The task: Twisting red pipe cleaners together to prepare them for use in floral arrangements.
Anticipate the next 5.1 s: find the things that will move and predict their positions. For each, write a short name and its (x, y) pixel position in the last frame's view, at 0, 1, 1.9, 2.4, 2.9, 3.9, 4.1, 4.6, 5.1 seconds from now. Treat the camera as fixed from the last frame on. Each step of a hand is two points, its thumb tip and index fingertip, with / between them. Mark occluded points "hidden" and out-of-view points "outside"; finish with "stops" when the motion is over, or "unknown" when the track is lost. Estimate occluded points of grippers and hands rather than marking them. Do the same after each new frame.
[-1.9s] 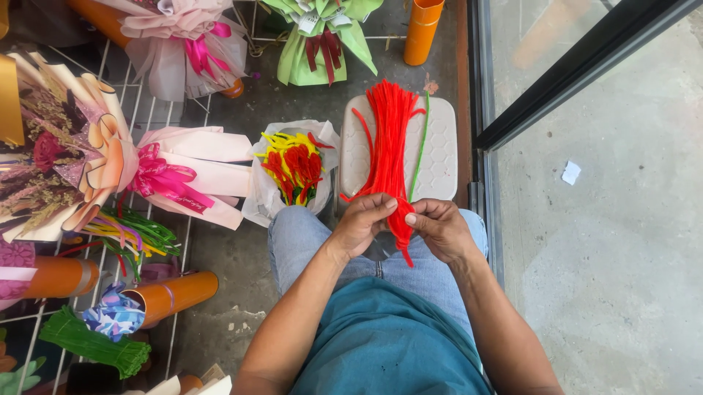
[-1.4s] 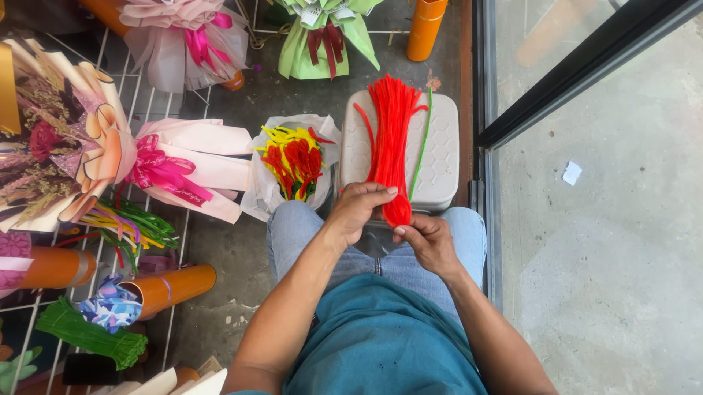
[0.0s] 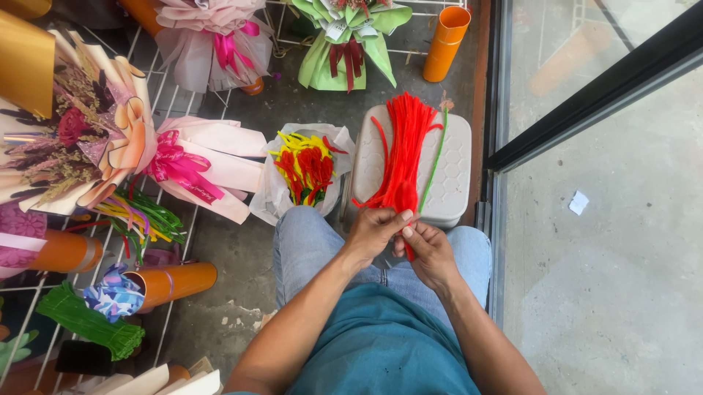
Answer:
red pipe cleaner petal: (405, 204) (401, 201) (393, 193) (280, 149) hidden hidden hidden hidden hidden
small bunch of red pipe cleaners: hidden hidden hidden hidden hidden (440, 129) (420, 148) (444, 146) (444, 153)
left hand: (419, 209)/(405, 233) (413, 204)/(411, 227) (400, 200)/(402, 216) (282, 162)/(290, 161) (335, 218)/(325, 207) (329, 222)/(327, 219) stops
right hand: (403, 228)/(397, 234) (397, 224)/(390, 235) (387, 226)/(384, 226) (417, 259)/(411, 255) (413, 242)/(411, 240) (430, 161)/(429, 159) (418, 153)/(422, 156) (419, 159)/(423, 159) (440, 157)/(436, 161)

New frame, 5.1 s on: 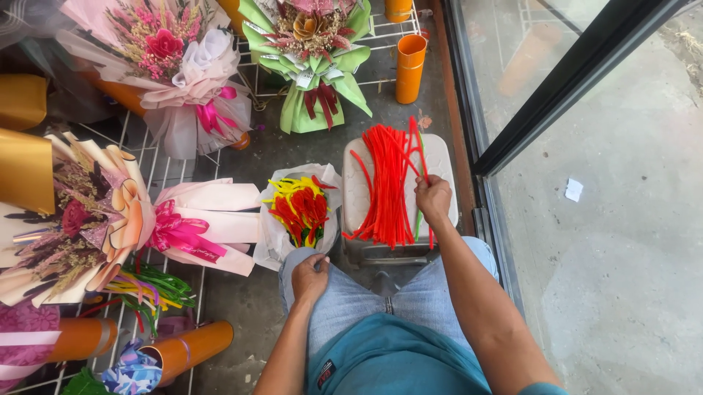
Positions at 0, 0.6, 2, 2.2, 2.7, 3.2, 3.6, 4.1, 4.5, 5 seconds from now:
small bunch of red pipe cleaners: (424, 173) (435, 168) (367, 185) (362, 169) (373, 175) (383, 184) (386, 188) (427, 212) (425, 213) (410, 233)
left hand: (327, 260)/(325, 257) (346, 254)/(347, 249) (385, 224)/(388, 213) (389, 224)/(390, 211) (387, 230)/(391, 219) (387, 239)/(391, 228) (387, 244)/(393, 233) (377, 275)/(387, 274) (380, 249)/(379, 224) (400, 249)/(403, 247)
right hand: (420, 178)/(418, 182) (431, 172)/(422, 175) (381, 254)/(385, 244) (380, 258)/(384, 246) (377, 262)/(383, 252) (378, 266)/(385, 262) (377, 269)/(392, 264) (419, 213)/(408, 218) (412, 216)/(404, 221) (407, 225)/(401, 232)

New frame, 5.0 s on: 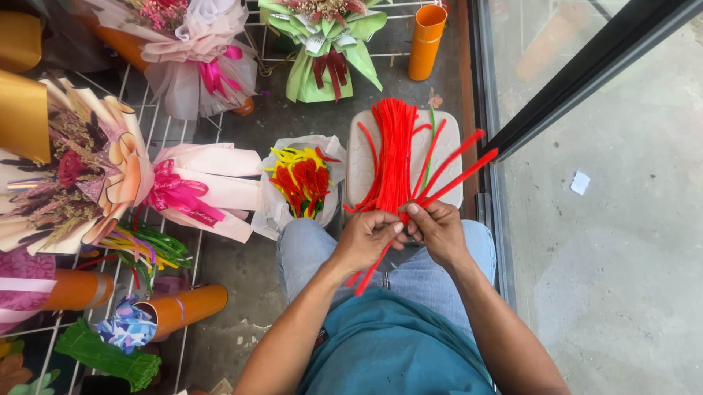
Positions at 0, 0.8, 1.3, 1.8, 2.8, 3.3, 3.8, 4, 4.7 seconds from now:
small bunch of red pipe cleaners: (413, 211) (431, 214) (403, 212) (402, 206) (397, 220) (405, 217) (404, 217) (406, 224) (400, 250)
left hand: (402, 226)/(405, 224) (409, 235)/(413, 233) (389, 214)/(388, 216) (391, 214)/(392, 217) (395, 229)/(402, 208) (392, 220)/(392, 228) (399, 215)/(399, 223) (404, 217)/(408, 224) (406, 218)/(406, 225)
right hand: (411, 203)/(404, 210) (415, 221)/(409, 219) (409, 220)/(405, 195) (406, 203)/(397, 207) (404, 220)/(406, 238) (409, 226)/(403, 217) (410, 212)/(404, 217) (414, 195)/(405, 200) (402, 187)/(393, 189)

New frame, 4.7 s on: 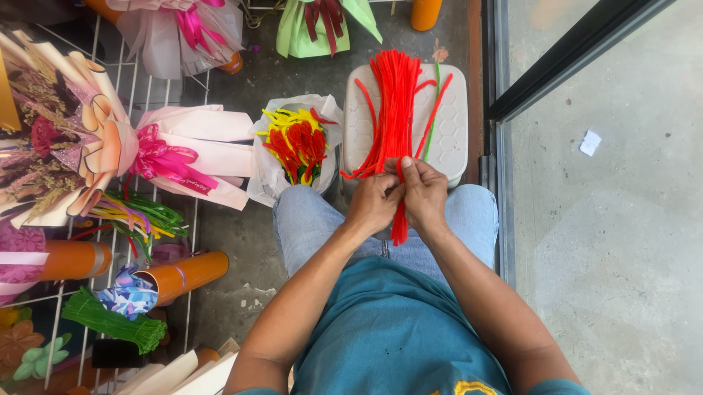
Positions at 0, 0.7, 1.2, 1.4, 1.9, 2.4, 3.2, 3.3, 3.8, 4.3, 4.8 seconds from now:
small bunch of red pipe cleaners: (400, 219) (395, 196) (396, 219) (395, 219) (400, 214) (396, 216) (391, 220) (392, 219) (371, 188) (412, 200) (422, 182)
left hand: (406, 186)/(406, 193) (393, 199)/(390, 198) (393, 214)/(395, 223) (395, 214)/(398, 221) (390, 203)/(389, 214) (398, 226)/(382, 233) (387, 210)/(384, 215) (388, 210)/(387, 212) (366, 181)/(363, 176) (413, 192)/(411, 186) (402, 204)/(406, 197)
right hand: (402, 153)/(393, 155) (396, 200)/(398, 218) (396, 220)/(400, 238) (393, 218)/(402, 236) (391, 222)/(387, 194) (398, 231)/(416, 240) (389, 216)/(384, 220) (390, 216)/(387, 220) (431, 203)/(430, 195) (416, 175)/(413, 180) (404, 182)/(405, 183)

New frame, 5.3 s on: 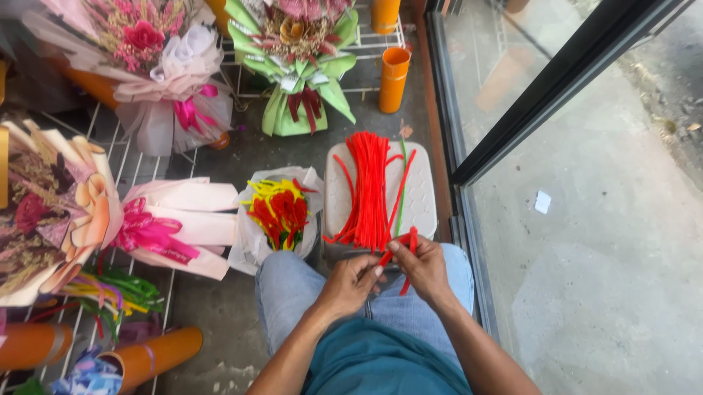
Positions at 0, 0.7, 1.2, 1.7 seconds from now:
left hand: (381, 269)/(387, 265) (383, 274)/(389, 272) (319, 394)/(332, 384) (388, 265)/(394, 268)
right hand: (389, 240)/(391, 247) (386, 249)/(383, 254) (402, 248)/(396, 249) (389, 248)/(386, 251)

